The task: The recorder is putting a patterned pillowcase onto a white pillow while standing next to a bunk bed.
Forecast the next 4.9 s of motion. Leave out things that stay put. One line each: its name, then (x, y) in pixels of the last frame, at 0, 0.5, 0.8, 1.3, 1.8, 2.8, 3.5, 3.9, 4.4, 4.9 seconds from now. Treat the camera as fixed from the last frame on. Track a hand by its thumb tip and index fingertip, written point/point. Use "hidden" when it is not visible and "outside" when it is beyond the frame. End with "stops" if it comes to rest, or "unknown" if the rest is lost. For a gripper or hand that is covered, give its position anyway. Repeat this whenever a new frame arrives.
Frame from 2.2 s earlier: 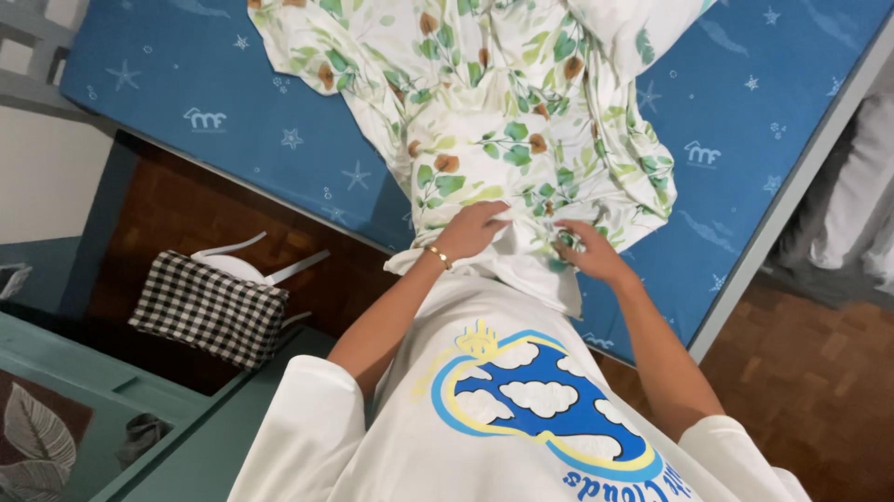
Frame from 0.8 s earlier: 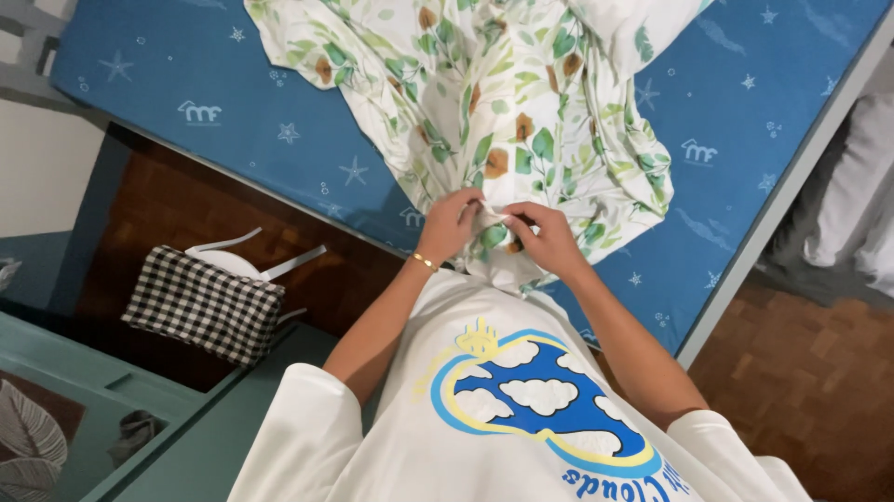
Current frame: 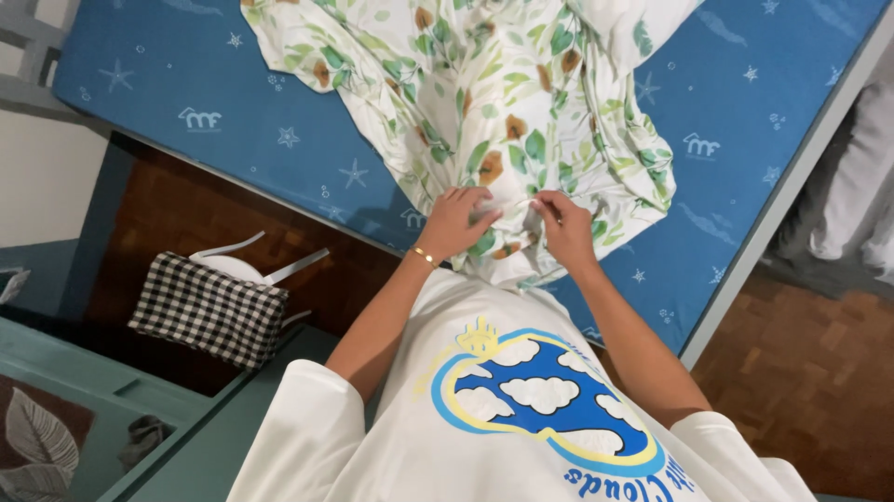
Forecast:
pillow in leaf-patterned pillowcase: (503, 153) (487, 159) (488, 166) (488, 169) (487, 171) (489, 169) (501, 190) (502, 195) (494, 197) (493, 199)
left hand: (492, 212)/(486, 200) (484, 240)/(485, 238) (484, 240)/(486, 237) (488, 261)/(493, 258) (496, 265)/(490, 264) (474, 172)/(476, 162) (480, 209)/(475, 197) (477, 190)/(471, 188) (477, 234)/(476, 234) (474, 233)/(470, 232)
right hand: (535, 204)/(537, 200) (518, 249)/(510, 244) (523, 228)/(524, 221) (519, 235)/(519, 233) (521, 244)/(519, 244) (558, 190)/(560, 187) (509, 210)/(512, 203) (536, 218)/(534, 210) (543, 251)/(528, 250) (532, 250)/(526, 244)

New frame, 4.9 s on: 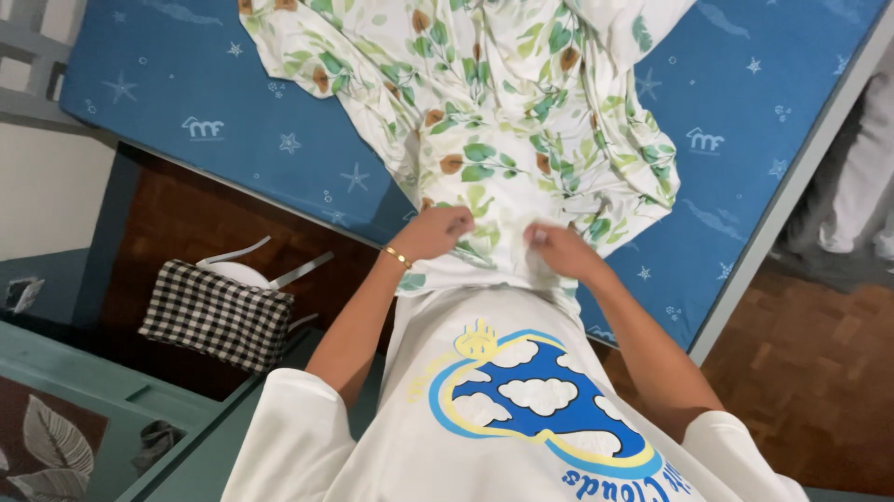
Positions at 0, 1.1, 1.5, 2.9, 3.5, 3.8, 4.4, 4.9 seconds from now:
pillow in leaf-patterned pillowcase: (492, 198) (494, 198) (538, 175) (538, 158) (522, 154) (515, 133) (497, 157) (496, 166)
left hand: (473, 232)/(469, 231) (555, 246)/(555, 222) (535, 203)/(535, 182) (473, 165)/(477, 163) (497, 175)/(488, 162) (494, 156)/(491, 148) (473, 231)/(480, 222) (480, 252)/(477, 247)
right hand: (532, 248)/(526, 242) (589, 215)/(585, 211) (560, 169)/(555, 158) (625, 118)/(624, 117) (553, 174)/(553, 170) (561, 130)/(561, 126) (512, 248)/(505, 241) (511, 268)/(509, 264)

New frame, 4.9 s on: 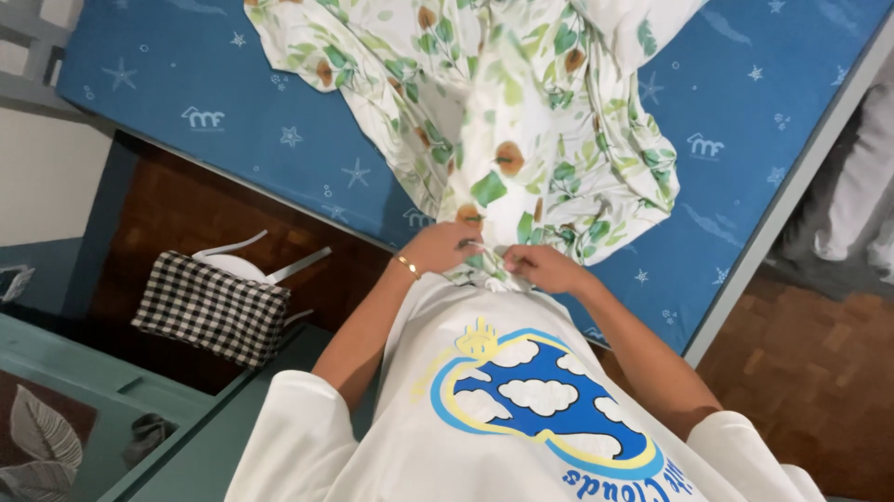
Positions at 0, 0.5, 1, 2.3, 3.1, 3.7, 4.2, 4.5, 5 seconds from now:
pillow in leaf-patterned pillowcase: (497, 165) (501, 165) (492, 145) (503, 199) (500, 205) (495, 206) (519, 197) (543, 159) (498, 140)
left hand: (480, 249)/(477, 245) (493, 260)/(485, 244) (524, 218)/(534, 203) (479, 202)/(480, 191) (472, 254)/(472, 245) (539, 241)/(536, 239) (524, 197)/(527, 188) (493, 175)/(496, 173) (477, 194)/(482, 181)
right hand: (511, 265)/(509, 262) (522, 267)/(522, 251) (548, 215)/(550, 206) (531, 215)/(538, 201) (543, 242)/(538, 240) (583, 224)/(582, 224) (599, 214)/(591, 213) (611, 138)/(602, 141) (503, 195)/(500, 197)

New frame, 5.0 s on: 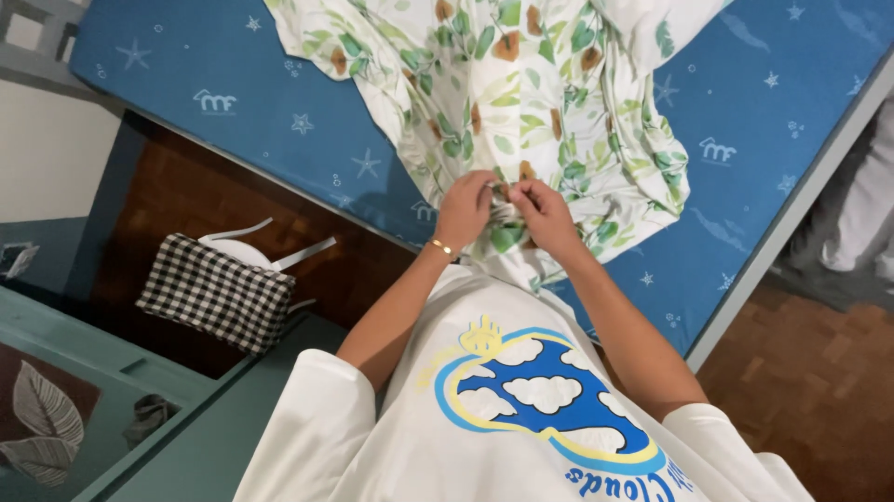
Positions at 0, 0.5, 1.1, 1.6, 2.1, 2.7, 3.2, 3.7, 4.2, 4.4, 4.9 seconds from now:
pillow in leaf-patterned pillowcase: (514, 139) (517, 146) (503, 155) (515, 163) (509, 168) (503, 169) (502, 179) (509, 187) (512, 183) (507, 186) (536, 161)
left hand: (491, 193)/(496, 179) (491, 191)/(494, 178) (485, 203)/(483, 197) (476, 255)/(482, 256) (467, 263)/(469, 262) (501, 179)/(488, 181) (508, 227)/(504, 228) (514, 225)/(507, 229) (459, 266)/(459, 248) (465, 255)/(463, 250) (507, 194)/(506, 190)
right hand: (516, 194)/(513, 196) (519, 222)/(518, 205) (529, 235)/(528, 231) (531, 241)/(531, 241) (520, 257)/(520, 257) (511, 252)/(504, 249) (538, 100)/(541, 97) (551, 92)/(555, 91) (522, 275)/(520, 261) (517, 274)/(512, 265) (567, 215)/(566, 208)

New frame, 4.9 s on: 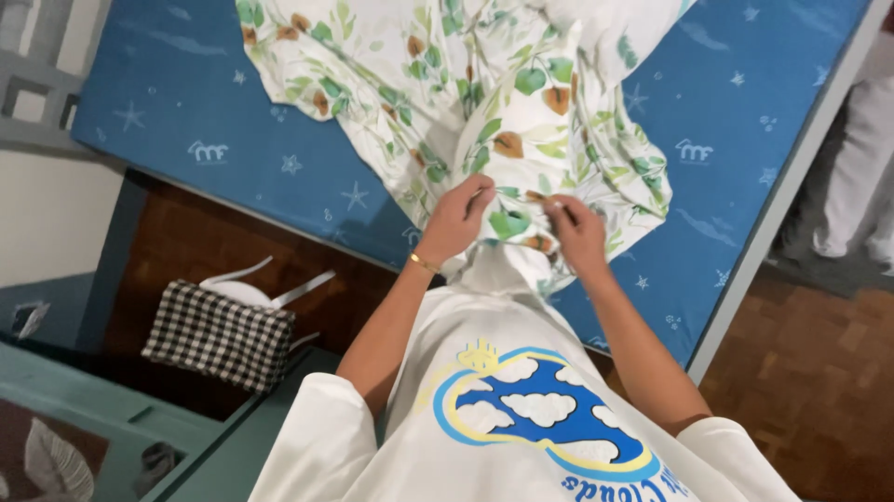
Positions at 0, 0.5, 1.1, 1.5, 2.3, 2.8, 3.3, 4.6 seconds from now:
pillow in leaf-patterned pillowcase: (517, 160) (481, 167) (461, 172) (458, 182) (453, 164) (487, 209) (507, 220) (487, 218)
left hand: (491, 193)/(490, 190) (507, 223)/(504, 215) (484, 246)/(488, 243) (487, 275)/(485, 263) (493, 182)/(494, 174) (478, 218)/(472, 204) (481, 221)/(480, 216) (546, 259)/(538, 237)
right hand: (553, 210)/(551, 203) (534, 214)/(528, 204) (523, 255)/(519, 256) (521, 277)/(518, 280) (534, 221)/(535, 210) (512, 203)/(511, 200) (535, 241)/(534, 235) (580, 258)/(571, 247)

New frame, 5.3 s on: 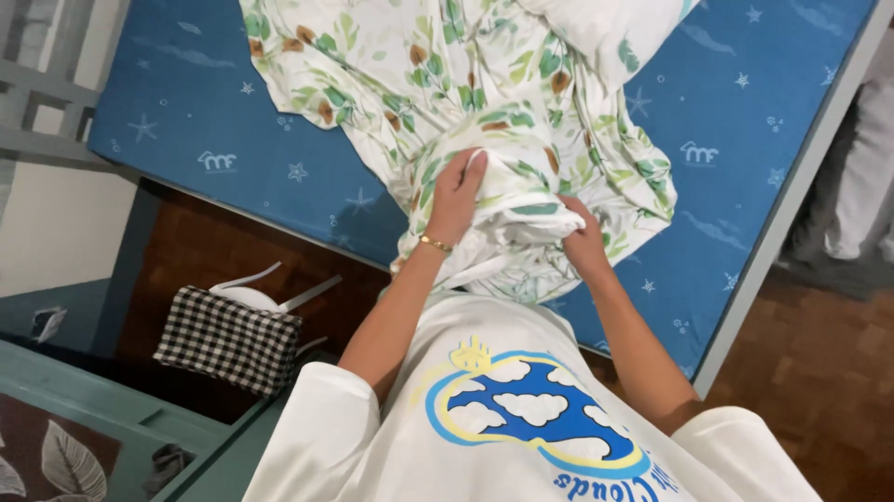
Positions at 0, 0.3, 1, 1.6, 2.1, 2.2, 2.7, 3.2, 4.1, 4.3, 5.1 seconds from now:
pillow in leaf-patterned pillowcase: (496, 188) (489, 183) (468, 176) (457, 188) (473, 186) (474, 178) (470, 116) (445, 122) (442, 100) (440, 104) (431, 115)
left hand: (483, 162)/(489, 156) (454, 179)/(462, 171) (491, 189)/(478, 175) (459, 205)/(453, 212) (463, 192)/(452, 181) (461, 163)/(450, 151) (404, 182)/(399, 167) (425, 257)/(418, 257) (395, 208)/(394, 215) (402, 206)/(385, 204) (383, 193)/(375, 195)
right hand: (556, 220)/(552, 199) (544, 207)/(540, 198) (498, 167)/(495, 160) (528, 225)/(526, 231) (525, 147)/(525, 162) (503, 106)/(500, 118) (417, 189)/(424, 182) (506, 242)/(509, 239) (526, 182)/(533, 180) (526, 222)/(530, 224) (502, 223)/(504, 213)

